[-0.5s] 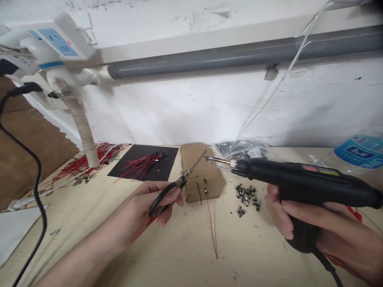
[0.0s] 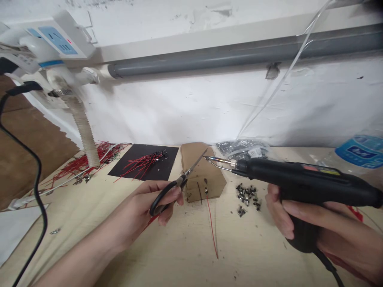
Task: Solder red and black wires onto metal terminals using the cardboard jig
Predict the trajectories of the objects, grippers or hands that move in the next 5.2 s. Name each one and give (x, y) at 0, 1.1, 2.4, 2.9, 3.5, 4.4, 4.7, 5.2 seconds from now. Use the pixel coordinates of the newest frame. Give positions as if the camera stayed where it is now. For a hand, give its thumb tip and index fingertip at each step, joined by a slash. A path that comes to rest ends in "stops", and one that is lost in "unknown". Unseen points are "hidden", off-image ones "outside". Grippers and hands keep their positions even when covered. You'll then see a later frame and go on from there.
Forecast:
black-handled scissors: (178, 183) (177, 182) (178, 181) (176, 180) (180, 176) (182, 175) (182, 175) (176, 171)
black soldering gun: (299, 185) (300, 184) (301, 184) (300, 184) (294, 167) (289, 166) (284, 165) (285, 165)
left hand: (181, 188)/(183, 208) (178, 188)/(179, 209) (176, 185)/(180, 208) (175, 183)/(178, 205) (178, 187)/(174, 189) (177, 189)/(173, 178) (176, 188)/(172, 175) (173, 181)/(173, 174)
right hand: (281, 197)/(274, 199) (280, 195)/(272, 197) (281, 195)/(273, 198) (284, 199)/(273, 198) (296, 180)/(283, 185) (293, 174)/(282, 184) (292, 173)/(284, 187) (293, 172)/(284, 188)

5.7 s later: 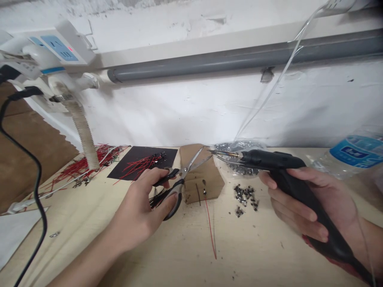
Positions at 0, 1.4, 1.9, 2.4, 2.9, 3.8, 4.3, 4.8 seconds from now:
black-handled scissors: (179, 177) (175, 173) (177, 174) (172, 172) (175, 173) (177, 175) (175, 173) (178, 175)
black soldering gun: (280, 166) (291, 172) (293, 172) (293, 172) (293, 172) (292, 173) (293, 173) (295, 181)
left hand: (174, 189)/(172, 177) (172, 183)/(168, 181) (169, 188)/(165, 178) (168, 183)/(164, 178) (171, 184)/(167, 182) (172, 187)/(167, 183) (170, 185)/(165, 183) (174, 187)/(169, 181)
right hand: (287, 172)/(280, 187) (296, 187)/(276, 191) (297, 188)/(278, 192) (294, 187)/(278, 193) (293, 188)/(279, 193) (294, 189)/(280, 194) (291, 188)/(281, 196) (284, 200)/(274, 202)

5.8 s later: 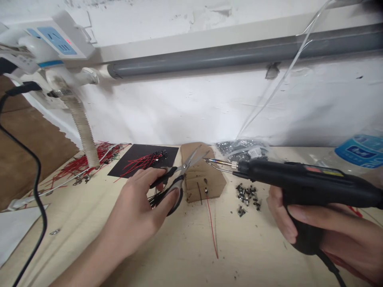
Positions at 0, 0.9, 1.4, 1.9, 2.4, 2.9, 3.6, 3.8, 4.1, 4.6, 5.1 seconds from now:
black-handled scissors: (180, 174) (183, 176) (180, 173) (174, 171) (172, 172) (168, 171) (160, 171) (160, 171) (159, 172) (159, 173) (161, 174)
black soldering gun: (300, 184) (301, 185) (302, 183) (302, 181) (292, 171) (292, 172) (293, 173) stops
left hand: (176, 186)/(171, 182) (178, 187)/(172, 182) (177, 186)/(172, 182) (174, 181)/(172, 180) (169, 180)/(168, 175) (165, 175)/(163, 168) (153, 177)/(150, 171) (153, 176)/(151, 171) (153, 177)/(150, 175) (156, 175)/(151, 173) (184, 191)/(189, 189)
right hand: (286, 201)/(275, 202) (288, 202)/(275, 201) (284, 200)/(274, 203) (282, 194)/(278, 205) (278, 182)/(269, 190) (277, 183)/(271, 192) (281, 186)/(276, 197) stops

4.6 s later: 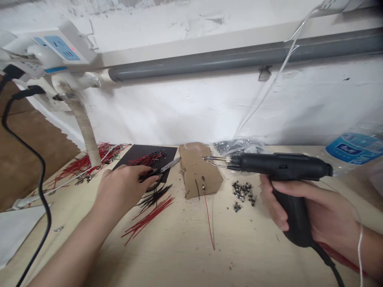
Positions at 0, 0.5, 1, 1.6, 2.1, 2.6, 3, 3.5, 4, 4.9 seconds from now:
black soldering gun: (283, 170) (284, 170) (285, 169) (289, 166) (286, 165) (280, 171) (277, 171) stops
left hand: (155, 174)/(150, 172) (181, 188)/(187, 187) (196, 196)/(202, 195) (195, 198)/(203, 197) (193, 195)/(202, 194) (188, 197)/(193, 198) (188, 199)/(193, 199) (189, 203)/(196, 203) (189, 204)/(196, 203) (191, 204)/(199, 205)
right hand: (271, 182)/(265, 190) (270, 182)/(267, 191) (272, 180)/(269, 190) (278, 182)/(273, 191) (280, 178)/(275, 189) (273, 181)/(274, 196) (272, 186)/(270, 198) (272, 188)/(271, 199) (271, 186)/(270, 198) (272, 187)/(272, 200)

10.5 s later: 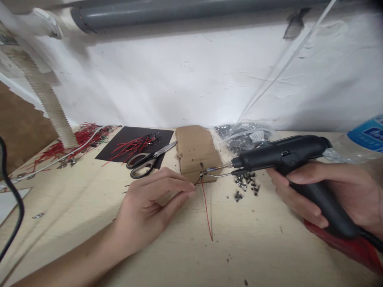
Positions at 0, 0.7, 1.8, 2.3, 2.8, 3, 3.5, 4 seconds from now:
red wire with metal terminal: (206, 206) (206, 206) (188, 189) (189, 198) (196, 212) (196, 212) (202, 212) hidden
short black wire: (197, 182) (197, 182) (191, 190) (201, 204) (208, 235) (208, 235) (200, 229) (198, 232)
left hand: (188, 192)/(197, 194) (187, 194)/(196, 194) (182, 221)/(201, 213) (182, 252)/(219, 232) (200, 229)/(211, 235) (208, 220)/(200, 215) (200, 230)/(208, 219) (203, 227)/(211, 227)
right hand: (287, 176)/(282, 188) (288, 175)/(281, 188) (291, 170)/(285, 182) (291, 170)/(285, 183) (290, 170)/(286, 181) (289, 170)/(284, 182) stops

